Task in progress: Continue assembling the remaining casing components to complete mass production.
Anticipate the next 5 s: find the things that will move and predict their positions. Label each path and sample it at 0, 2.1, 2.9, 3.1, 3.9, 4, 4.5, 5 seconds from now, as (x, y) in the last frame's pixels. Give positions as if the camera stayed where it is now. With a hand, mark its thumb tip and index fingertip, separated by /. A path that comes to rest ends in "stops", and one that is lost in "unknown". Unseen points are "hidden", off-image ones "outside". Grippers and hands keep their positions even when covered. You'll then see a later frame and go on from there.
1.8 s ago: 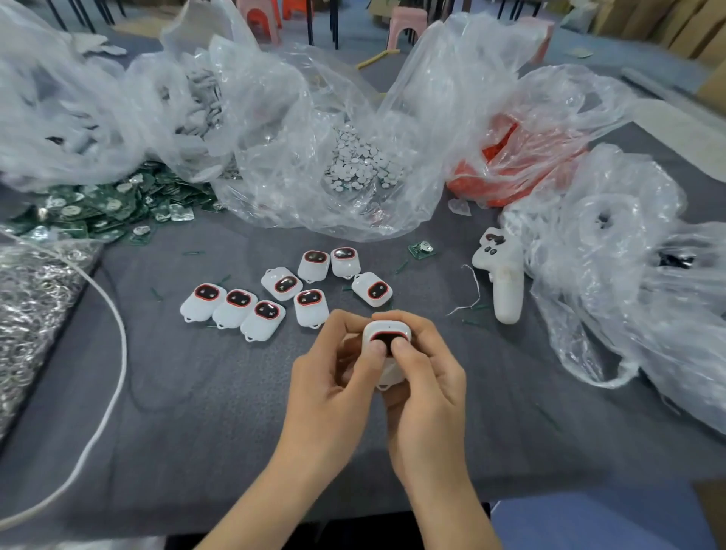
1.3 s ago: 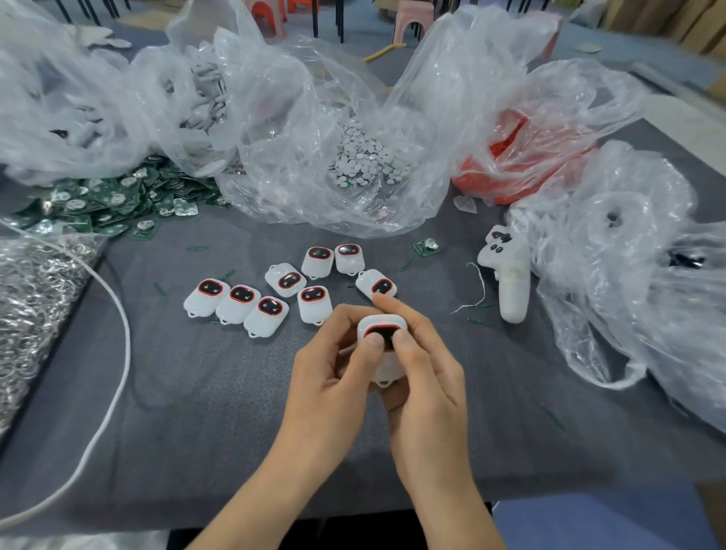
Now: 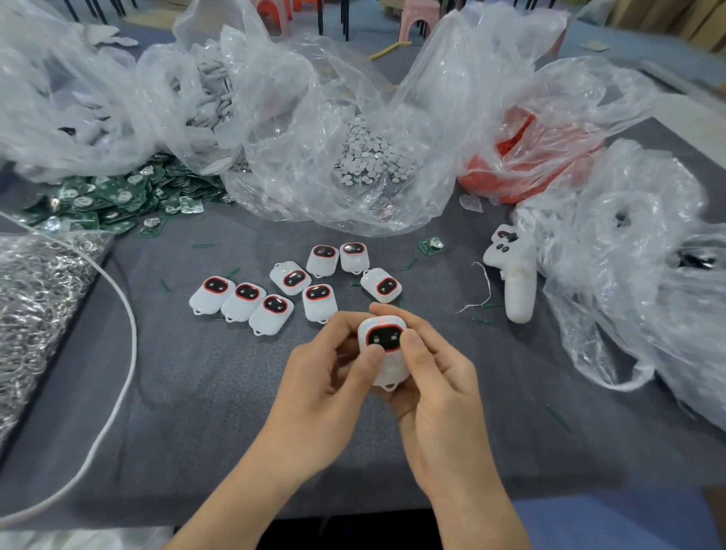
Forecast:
white key fob casing with red-rimmed black panel: (385, 350) hidden (403, 326) (393, 321) (377, 330) (376, 333) (378, 337) (380, 339)
left hand: (389, 345)/(397, 331) (327, 371)/(319, 290) (396, 340)/(400, 296) (391, 329)/(402, 300) (373, 321)/(385, 322) (372, 321)/(379, 329) (373, 329)/(389, 316) (377, 335)/(393, 319)
right hand: (394, 329)/(364, 317) (359, 298)/(365, 248) (412, 306)/(399, 301) (403, 311)/(394, 297) (379, 327)/(372, 312) (381, 326)/(371, 316) (380, 330)/(374, 317) (384, 332)/(377, 320)

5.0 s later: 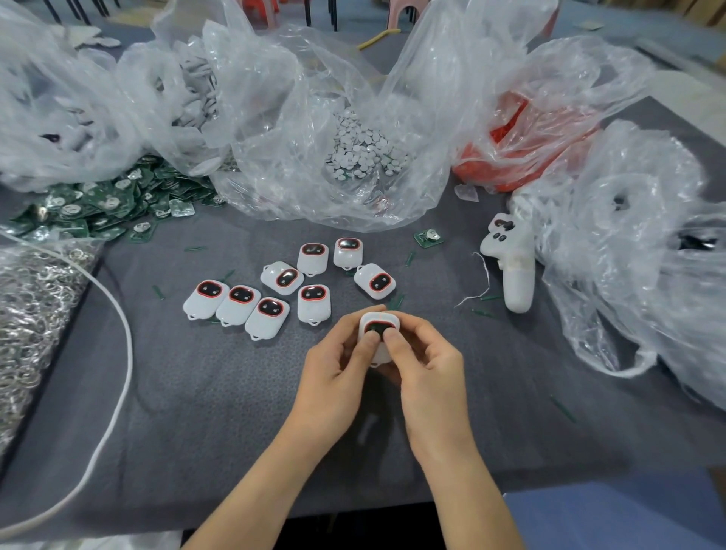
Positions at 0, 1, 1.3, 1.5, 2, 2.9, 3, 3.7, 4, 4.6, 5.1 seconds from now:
white key fob casing with red-rimmed black panel: (379, 337) (378, 335) (380, 338) (377, 338) (381, 338) (376, 335) (376, 335) (378, 338) (362, 333) (375, 326) (370, 337)
left hand: (375, 333)/(391, 315) (377, 347)/(388, 307) (377, 351)/(388, 310) (375, 351)/(386, 310) (381, 350)/(389, 314) (374, 349)/(387, 316) (374, 348)/(387, 321) (382, 347)/(385, 324) (367, 345)/(363, 325) (376, 334)/(382, 320) (376, 348)/(379, 330)
right hand: (383, 329)/(374, 318) (380, 330)/(374, 318) (380, 332)/(376, 323) (378, 333)/(374, 322) (370, 331)/(374, 321) (402, 331)/(381, 310) (400, 332)/(379, 313) (378, 350)/(379, 323) (371, 349)/(364, 324) (382, 326)/(375, 314) (378, 340)/(372, 326)

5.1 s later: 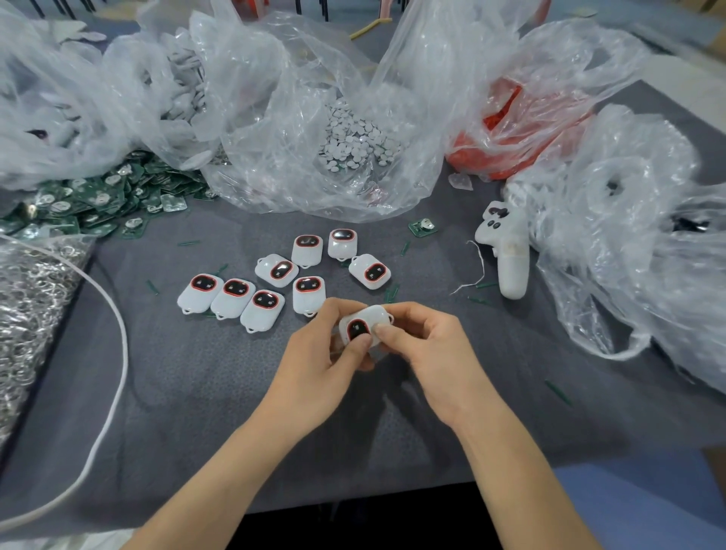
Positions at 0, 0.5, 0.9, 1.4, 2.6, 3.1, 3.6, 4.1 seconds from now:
white key fob casing with red-rimmed black panel: (365, 325) (369, 333) (368, 332) (367, 345) (358, 335) (364, 338) (363, 335) (369, 333)
left hand: (371, 336)/(374, 318) (380, 348)/(377, 322) (375, 351)/(375, 321) (386, 359)/(377, 333) (353, 335)/(368, 307) (349, 341)/(375, 311) (358, 329)/(373, 322) (367, 342)/(380, 315)
right hand: (373, 329)/(367, 315) (375, 330)/(371, 318) (378, 332)/(371, 318) (377, 342)/(368, 336) (370, 333)/(358, 344) (372, 325)/(367, 333) stops

